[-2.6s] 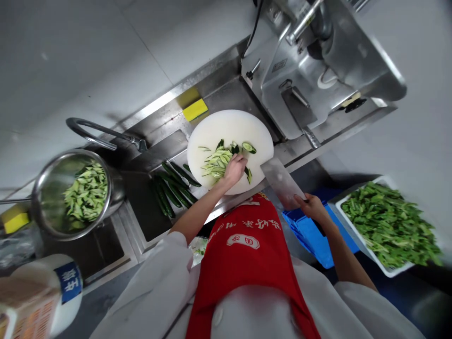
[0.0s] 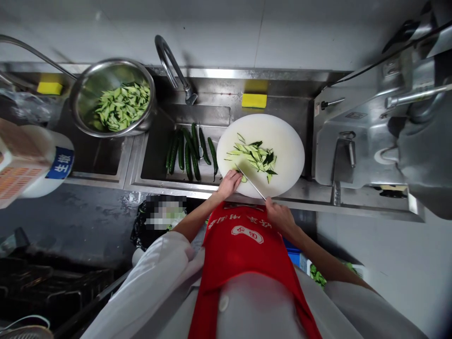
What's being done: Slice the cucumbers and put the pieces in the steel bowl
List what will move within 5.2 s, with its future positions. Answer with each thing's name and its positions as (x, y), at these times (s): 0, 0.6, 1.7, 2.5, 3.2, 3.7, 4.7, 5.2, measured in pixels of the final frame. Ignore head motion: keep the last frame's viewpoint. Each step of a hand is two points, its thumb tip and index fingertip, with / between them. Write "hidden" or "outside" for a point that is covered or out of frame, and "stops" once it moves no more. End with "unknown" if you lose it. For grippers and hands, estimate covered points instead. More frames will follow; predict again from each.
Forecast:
steel cleaver with black handle: (254, 186) (256, 183) (252, 186) (251, 187) (278, 187) (306, 180) (276, 167) (153, 128)
small pile of cucumber slices: (255, 156) (255, 156) (255, 156) (255, 156) (255, 156) (257, 158) (275, 149) (128, 95)
left hand: (242, 178)/(244, 177) (241, 179)/(243, 179) (239, 178)/(241, 179) (237, 180)/(241, 177) (254, 179)/(258, 169) (249, 162)/(239, 146) (284, 162)/(283, 148) (152, 106)/(142, 84)
right hand: (271, 209)/(269, 202) (268, 209)/(268, 206) (266, 209)/(266, 210) (264, 207)/(267, 209) (286, 204)/(290, 201) (321, 204)/(321, 204) (269, 179)/(270, 185) (145, 137)/(156, 144)

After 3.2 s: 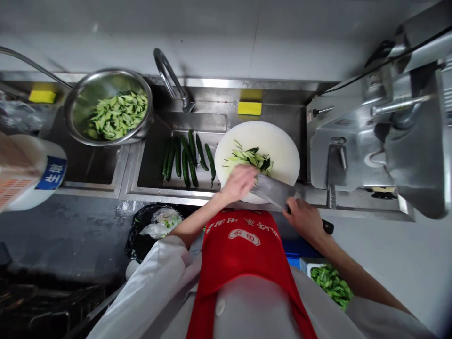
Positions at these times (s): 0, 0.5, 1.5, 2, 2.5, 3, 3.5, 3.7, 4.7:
steel cleaver with black handle: (275, 192) (298, 186) (271, 177) (176, 144) (118, 107) (131, 117) (254, 179) (280, 210) (163, 155)
small pile of cucumber slices: (252, 160) (255, 165) (272, 155) (123, 105) (85, 98) (106, 113) hidden hidden hidden
left hand: (253, 185)/(256, 176) (246, 169)/(237, 153) (280, 168)/(279, 154) (151, 116)/(142, 96) (98, 97)/(103, 87) (93, 99)/(97, 98) (162, 133)/(172, 132) (236, 142)/(239, 137) (149, 136)/(143, 121)
right hand: (284, 210)/(288, 206) (318, 208)/(318, 208) (267, 185)/(268, 190) (144, 147)/(155, 153) (106, 110)/(108, 112) (115, 124)/(123, 125) (223, 187)/(228, 200) (258, 214)/(259, 228) (158, 165)/(161, 169)

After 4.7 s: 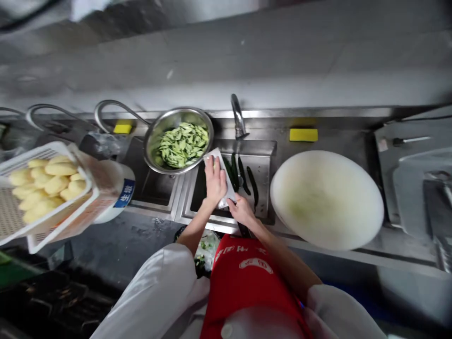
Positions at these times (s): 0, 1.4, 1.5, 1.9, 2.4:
steel cleaver with black handle: (224, 186) (306, 193) (312, 194) stops
left hand: (224, 173)/(219, 159) (224, 185)/(212, 183) (225, 185)/(213, 183) (226, 186)/(214, 183) (227, 188)/(226, 189)

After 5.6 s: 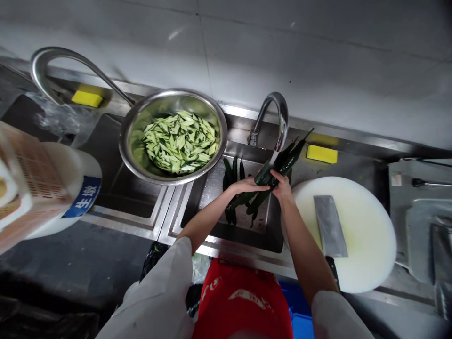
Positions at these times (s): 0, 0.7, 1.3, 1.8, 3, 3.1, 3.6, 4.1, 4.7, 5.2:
steel cleaver with black handle: (331, 229) (331, 229) (331, 229) (335, 229) (388, 246) (391, 246) (390, 246) (401, 293) (372, 281) (375, 280)
pair of long dark green cucumbers: (263, 177) (287, 185) (279, 198) hidden (334, 237) (328, 234) (347, 245) (341, 248) (336, 245) (333, 242)
long dark green cucumber: (280, 172) (299, 183) (286, 191) hidden (346, 218) stops
left hand: (268, 190)/(263, 192) (272, 144)/(275, 151) (288, 216)/(279, 205) unknown
right hand: (271, 172)/(272, 170) (296, 175)/(297, 175) (292, 194)/(295, 187) (356, 285)/(350, 260) (424, 296)/(405, 281) (427, 297)/(408, 282) (423, 294)/(408, 284) outside (403, 332)/(395, 327) (416, 334)/(407, 330)

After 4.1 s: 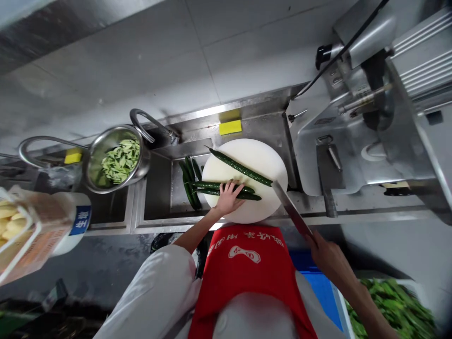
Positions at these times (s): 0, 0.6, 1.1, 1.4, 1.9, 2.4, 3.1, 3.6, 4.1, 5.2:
steel cleaver with black handle: (292, 209) (271, 209) (271, 206) (269, 207) (265, 204) (304, 222) (278, 209) (262, 198) (254, 196) (246, 195)
small cucumber end tips: hidden hidden hidden hidden (254, 191) (262, 187) (159, 254) hidden hidden hidden
left hand: (244, 198)/(244, 184) (246, 199)/(247, 194) (248, 194)/(251, 190) (248, 194)/(252, 190) (248, 193)/(249, 189) (260, 192)/(262, 194) (162, 247)/(163, 248) (228, 194)/(229, 192) (239, 191)/(242, 189) (224, 189)/(227, 184)
right hand: (307, 236)/(306, 235) (280, 234)/(282, 234) (283, 231)/(286, 232) (285, 233)/(285, 234) (279, 225)/(282, 227) (311, 252)/(311, 258) (287, 233)/(291, 236) (273, 222)/(279, 225) (267, 218)/(270, 219) (256, 216)/(261, 218)

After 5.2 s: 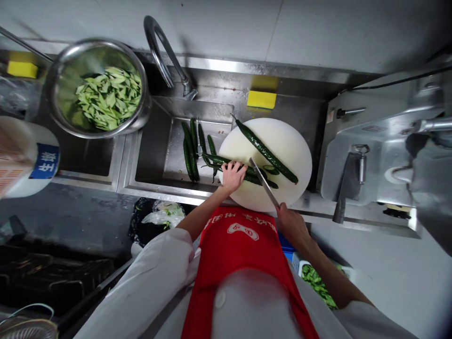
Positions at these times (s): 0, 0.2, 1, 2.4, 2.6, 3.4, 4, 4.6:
steel cleaver with black handle: (266, 185) (262, 185) (249, 178) (259, 186) (253, 182) (248, 181) (240, 179) (236, 180)
left hand: (243, 172)/(247, 167) (244, 172)/(248, 167) (236, 171)/(236, 163) (240, 183)/(242, 179) (237, 183)/(239, 177) (230, 182)/(230, 174) (227, 180)/(229, 175) (224, 179)/(226, 175)
right hand: (276, 209)/(278, 212) (270, 208)/(273, 210) (257, 198)/(260, 200) (269, 209)/(272, 211) (263, 203)/(266, 204) (258, 203)/(261, 204) (252, 201)/(255, 201) (247, 203)/(251, 204)

